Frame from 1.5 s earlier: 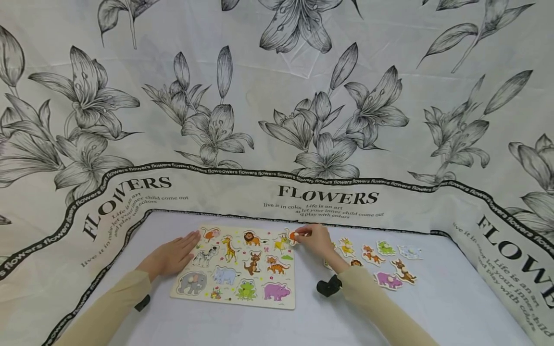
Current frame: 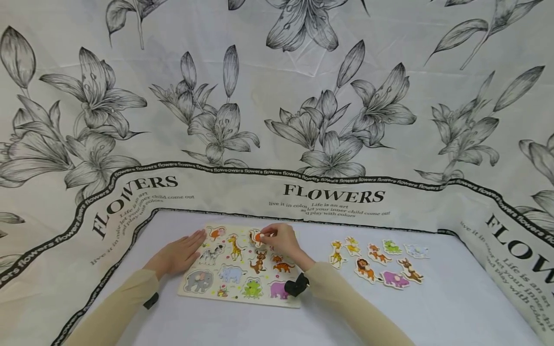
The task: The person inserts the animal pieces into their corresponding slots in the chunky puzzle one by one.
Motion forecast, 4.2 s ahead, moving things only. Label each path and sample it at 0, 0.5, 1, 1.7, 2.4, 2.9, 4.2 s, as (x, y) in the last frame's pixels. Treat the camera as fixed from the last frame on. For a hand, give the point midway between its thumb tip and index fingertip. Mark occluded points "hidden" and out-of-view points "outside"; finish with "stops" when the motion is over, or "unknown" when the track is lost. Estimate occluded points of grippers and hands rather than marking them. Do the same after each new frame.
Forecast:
orange flamingo puzzle piece: (259, 237) (246, 236) (238, 236) (227, 235) (222, 233) (218, 233) (214, 233)
right hand: (268, 235) (256, 234) (248, 234) (238, 233) (232, 230) (229, 229) (225, 230)

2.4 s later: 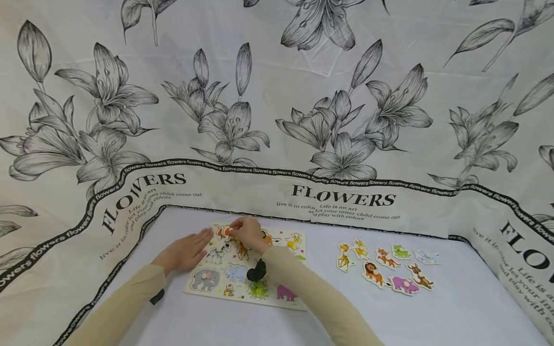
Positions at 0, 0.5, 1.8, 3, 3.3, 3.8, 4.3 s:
right hand: (239, 229) (236, 228) (232, 229) (243, 236) (249, 239) (257, 240) (268, 242)

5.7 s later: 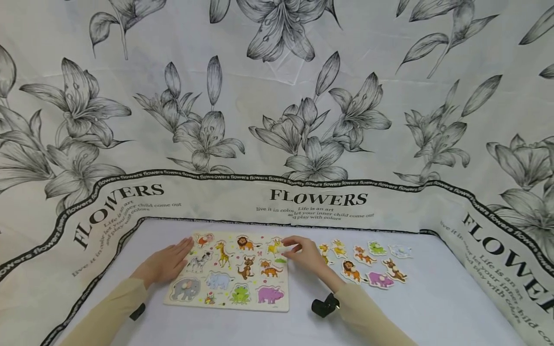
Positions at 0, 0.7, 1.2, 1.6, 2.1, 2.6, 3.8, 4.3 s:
right hand: (291, 247) (315, 248) (329, 249) (333, 251) (333, 252) (332, 253) (331, 252) (328, 249)

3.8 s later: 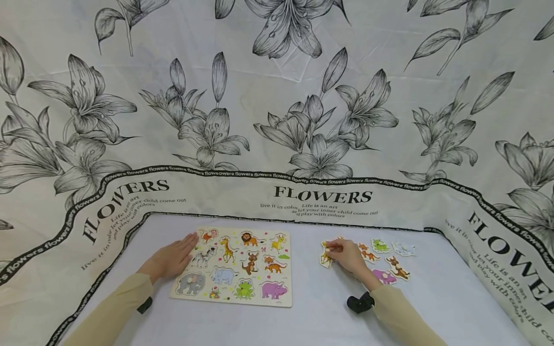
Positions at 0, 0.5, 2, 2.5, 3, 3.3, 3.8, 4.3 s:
yellow giraffe puzzle piece: (325, 255) (323, 251) (289, 252) (277, 252) (264, 253) (258, 253) (248, 251) (242, 250)
right hand: (335, 249) (331, 246) (297, 247) (284, 247) (272, 247) (266, 247) (255, 244) (250, 243)

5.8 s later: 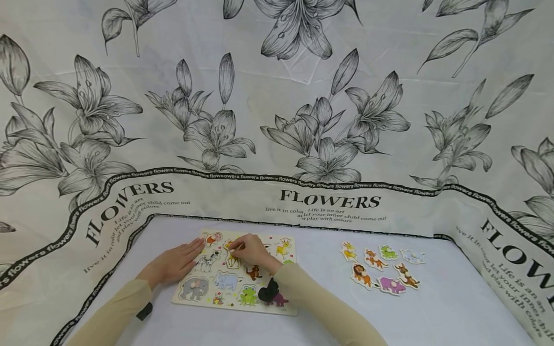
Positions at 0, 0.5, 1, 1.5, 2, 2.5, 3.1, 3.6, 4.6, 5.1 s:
right hand: (239, 250) (239, 249) (239, 250) (240, 252) (242, 253) (251, 254) (273, 254) (291, 257) (333, 260) (354, 258)

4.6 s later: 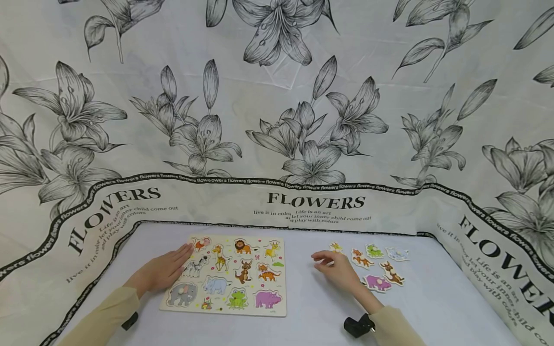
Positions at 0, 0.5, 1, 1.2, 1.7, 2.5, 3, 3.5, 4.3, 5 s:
right hand: (321, 260) (341, 257) (360, 253) (366, 251) (386, 249) (407, 250) stops

